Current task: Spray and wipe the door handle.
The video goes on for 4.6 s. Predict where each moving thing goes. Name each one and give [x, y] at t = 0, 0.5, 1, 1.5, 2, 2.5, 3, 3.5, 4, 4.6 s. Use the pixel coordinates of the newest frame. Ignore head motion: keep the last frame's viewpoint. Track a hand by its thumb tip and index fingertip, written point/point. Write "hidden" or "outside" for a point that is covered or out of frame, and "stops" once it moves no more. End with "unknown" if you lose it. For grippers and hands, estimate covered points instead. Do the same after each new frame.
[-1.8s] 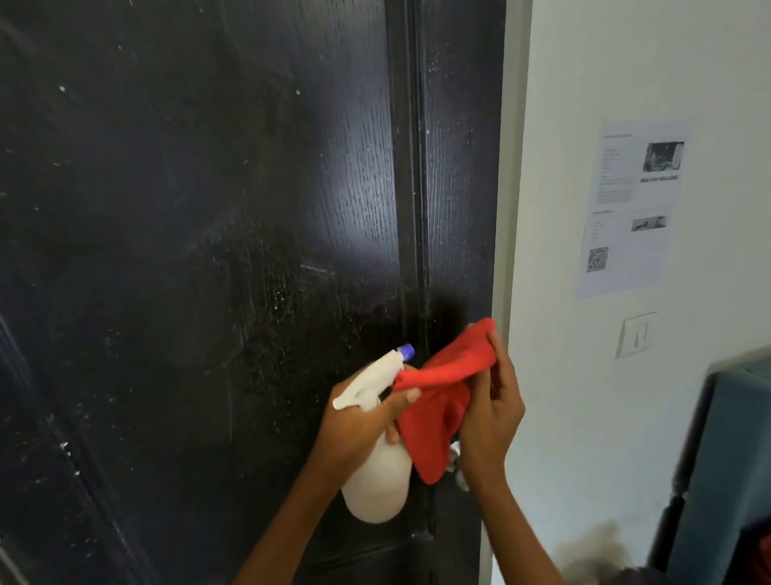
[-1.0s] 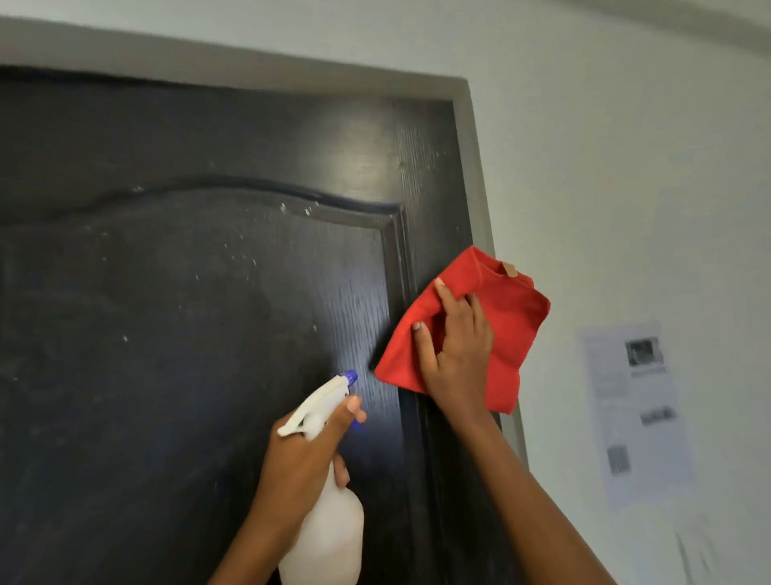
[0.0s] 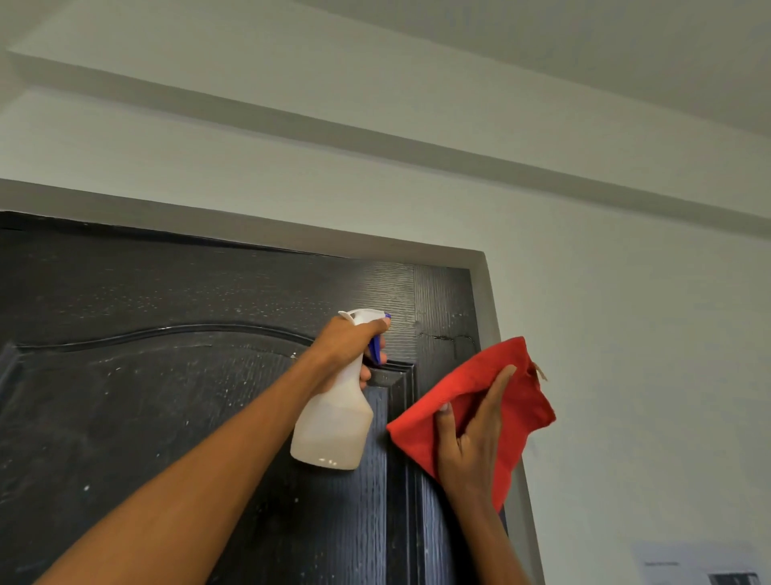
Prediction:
white spray bottle: [339, 404] [316, 385] [238, 456] [312, 416] [236, 399] [216, 414] [245, 411] [243, 413] [255, 466] [220, 498]
red cleaning cloth: [476, 416] [461, 406] [461, 455] [456, 453] [416, 394] [381, 313] [449, 311] [419, 301] [399, 449] [347, 477]
left hand: [386, 321]/[383, 345] [352, 297]/[348, 325] [311, 355]/[300, 389] [360, 315]/[355, 346] [285, 298]/[280, 323] [277, 308]/[271, 336] [309, 315]/[301, 339] [303, 315]/[295, 340] [319, 360]/[312, 388] [283, 381]/[280, 405]
right hand: [446, 402]/[512, 369] [427, 396]/[493, 359] [419, 446]/[487, 406] [419, 444]/[485, 404] [371, 386]/[430, 341] [304, 310]/[338, 278] [403, 294]/[415, 271] [384, 303]/[395, 274] [357, 477]/[347, 433] [299, 518]/[285, 473]

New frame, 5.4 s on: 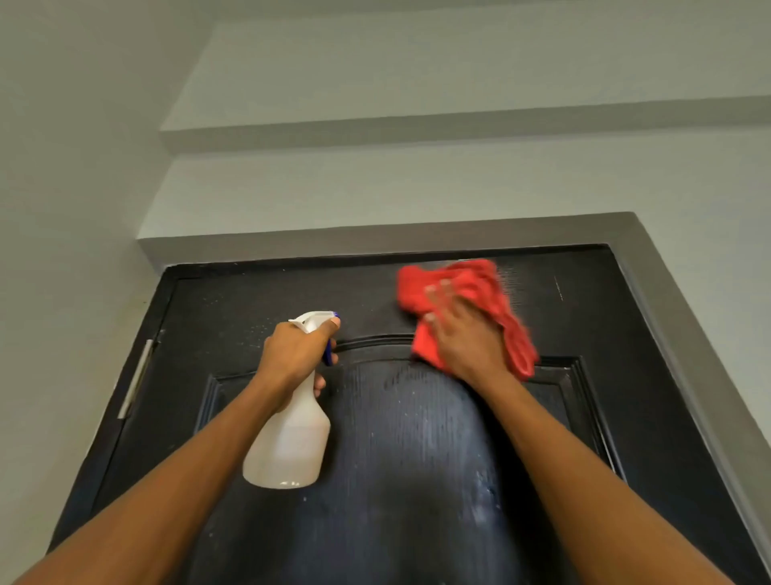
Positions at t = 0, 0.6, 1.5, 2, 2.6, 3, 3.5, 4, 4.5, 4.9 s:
white spray bottle: [293, 419] [306, 377] [229, 428] [121, 437] [92, 425] [83, 450] [69, 489] [61, 488] [5, 524] outside
red cleaning cloth: [467, 314] [509, 320] [406, 312] [286, 318] [316, 284] [193, 308] [350, 306] [244, 401] [185, 401] [269, 308]
left hand: [336, 318]/[332, 342] [338, 283]/[337, 313] [273, 326]/[274, 351] [175, 322]/[178, 343] [137, 319]/[142, 343] [125, 336]/[132, 347] [126, 369]/[130, 396] [115, 366]/[126, 381] [84, 387]/[99, 394] [71, 400]/[78, 427]
right hand: [432, 318]/[433, 293] [462, 305]/[478, 281] [386, 321]/[390, 291] [240, 347]/[244, 319] [269, 283]/[284, 263] [153, 337]/[154, 315] [297, 312]/[318, 289] [192, 440]/[198, 403] [152, 427]/[151, 399] [218, 322]/[233, 292]

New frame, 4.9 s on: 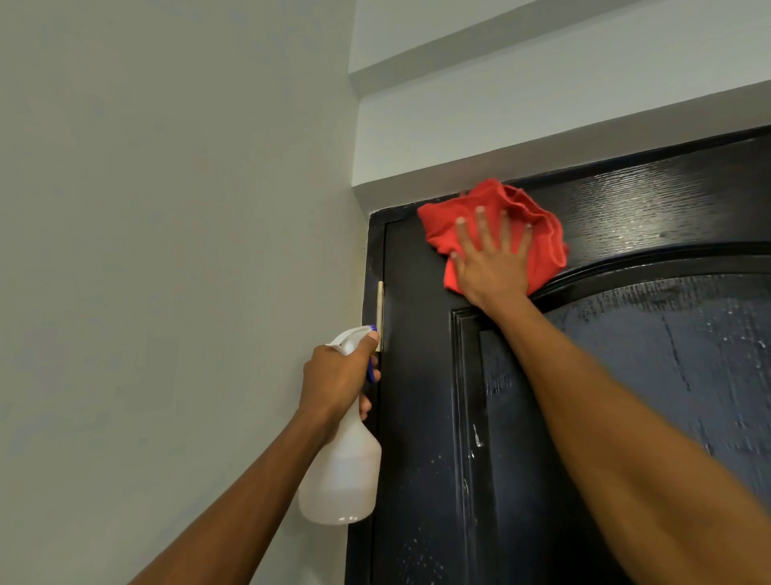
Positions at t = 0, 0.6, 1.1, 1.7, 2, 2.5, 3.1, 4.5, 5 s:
white spray bottle: [345, 445] [344, 457] [340, 478] [503, 480] [528, 488] [531, 475] [583, 512] outside outside
red cleaning cloth: [496, 239] [443, 350] [421, 351] outside outside [711, 298] [701, 327] outside outside
left hand: [369, 331]/[377, 355] [370, 335]/[377, 352] [371, 347]/[377, 353] [533, 345]/[534, 381] [549, 347]/[544, 378] [560, 340]/[551, 368] [595, 370]/[602, 389] outside outside
right hand: [447, 259]/[452, 227] [431, 369]/[415, 350] [400, 387]/[391, 367] outside/[769, 268] [677, 306]/[692, 272] [647, 313]/[673, 250] [639, 361]/[619, 308] outside outside

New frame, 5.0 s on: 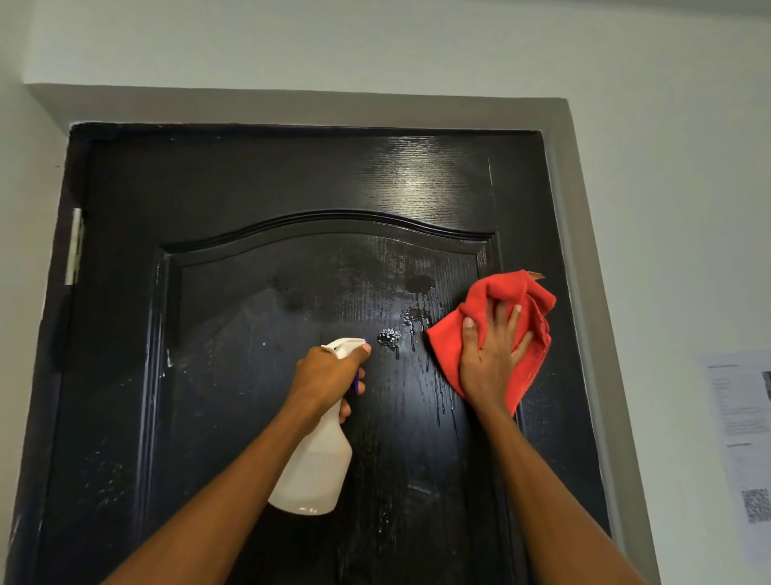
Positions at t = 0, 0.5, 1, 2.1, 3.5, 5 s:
white spray bottle: [318, 445] [278, 465] [251, 481] [370, 463] [312, 487] [95, 548]
red cleaning cloth: [496, 337] [420, 384] [444, 322] [551, 428] [475, 314] [312, 285]
left hand: [365, 346]/[361, 377] [302, 345]/[299, 377] [275, 357]/[278, 388] [397, 355]/[401, 375] [335, 366]/[341, 393] [121, 402]/[128, 426]
right hand: [473, 320]/[499, 294] [377, 386]/[388, 358] [411, 322]/[419, 289] [511, 420]/[530, 408] [438, 300]/[458, 278] [265, 299]/[268, 268]

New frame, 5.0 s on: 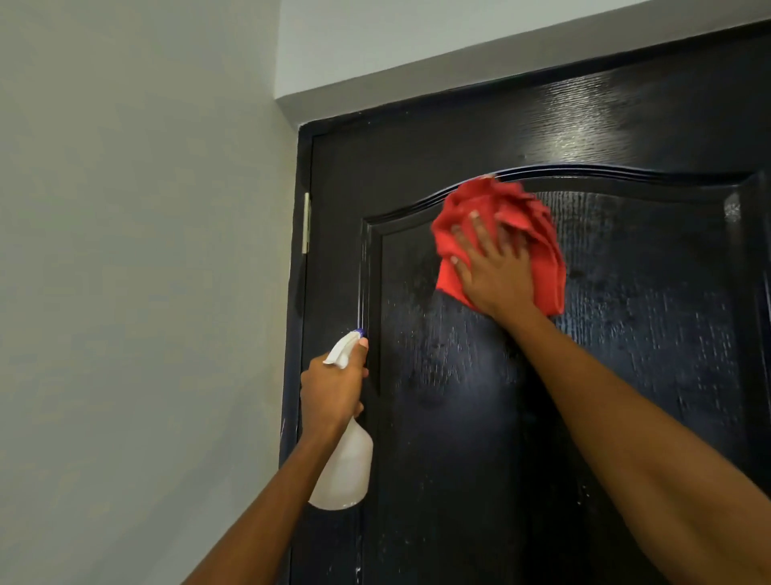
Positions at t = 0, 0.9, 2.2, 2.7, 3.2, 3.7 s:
white spray bottle: [347, 446] [337, 443] [411, 582] outside outside outside
red cleaning cloth: [501, 246] [550, 261] [506, 459] outside outside outside
left hand: [357, 340]/[358, 360] [341, 337]/[342, 349] [430, 455]/[436, 483] [567, 480]/[566, 494] [662, 559]/outside [659, 571]/outside
right hand: [455, 261]/[457, 231] [489, 266]/[501, 249] [506, 498]/[490, 454] [732, 439]/[739, 406] outside outside

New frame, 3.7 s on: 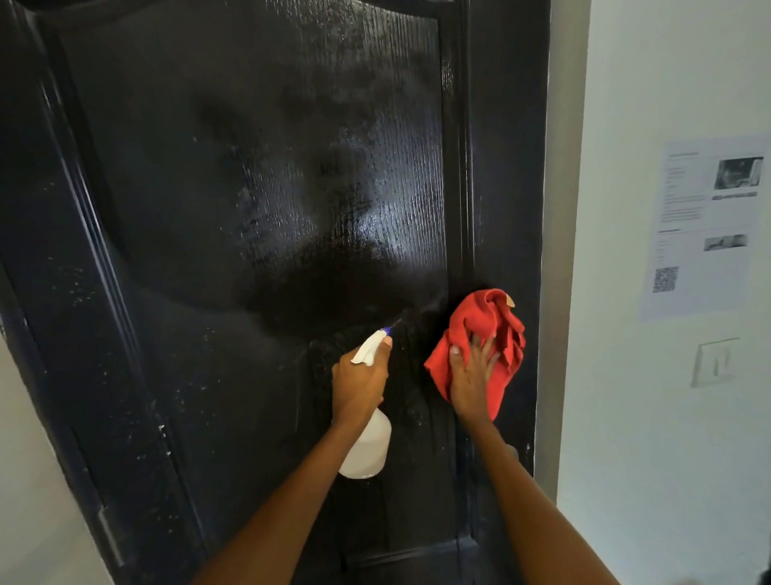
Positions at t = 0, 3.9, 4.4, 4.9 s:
white spray bottle: [369, 428] [114, 513] [129, 530] [90, 508]
red cleaning cloth: [479, 349] [230, 341] [232, 326] [235, 311]
left hand: [386, 339]/[384, 356] [112, 426]/[120, 431] [146, 434]/[161, 434] [72, 421]/[104, 427]
right hand: [455, 345]/[476, 321] [217, 365]/[242, 326] unknown

